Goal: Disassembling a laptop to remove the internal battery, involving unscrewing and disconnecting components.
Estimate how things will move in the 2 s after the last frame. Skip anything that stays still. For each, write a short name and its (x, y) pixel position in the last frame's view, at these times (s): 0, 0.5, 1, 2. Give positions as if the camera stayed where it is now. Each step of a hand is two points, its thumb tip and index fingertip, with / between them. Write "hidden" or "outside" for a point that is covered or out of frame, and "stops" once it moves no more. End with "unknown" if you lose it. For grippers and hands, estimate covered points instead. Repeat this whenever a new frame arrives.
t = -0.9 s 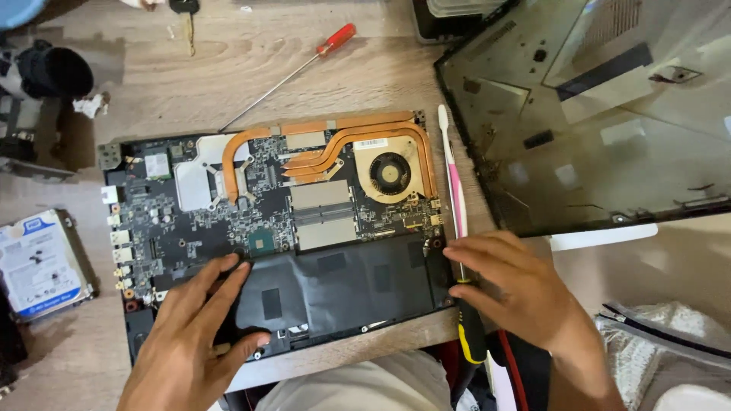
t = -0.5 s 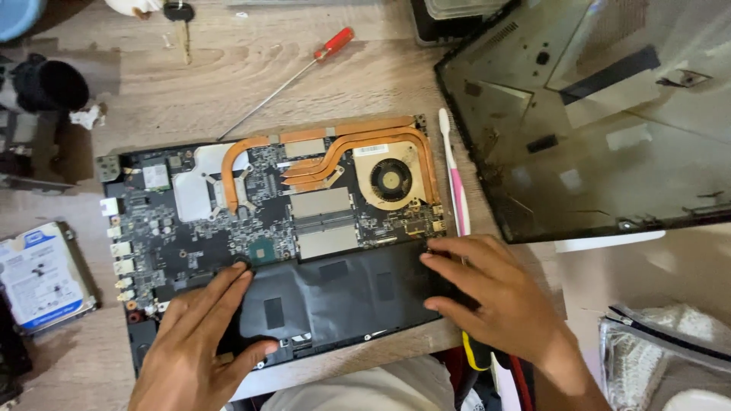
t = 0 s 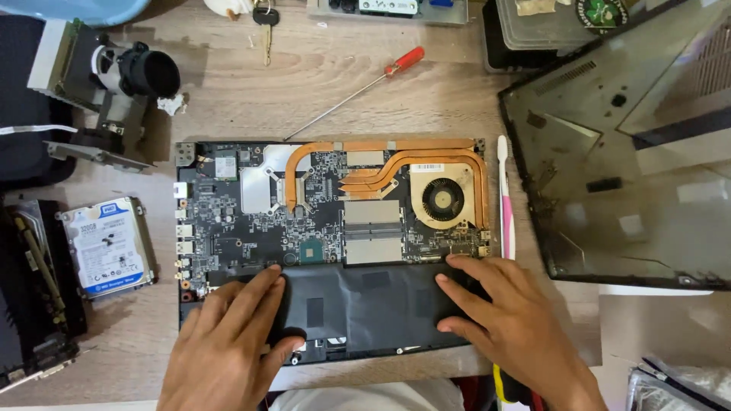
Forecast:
left hand: (301, 342)/(276, 281) (306, 340)/(286, 277) (373, 358)/(384, 292) (278, 342)/(276, 323)
right hand: (441, 325)/(440, 280) (438, 336)/(437, 294) (479, 321)/(480, 293) (453, 327)/(458, 294)

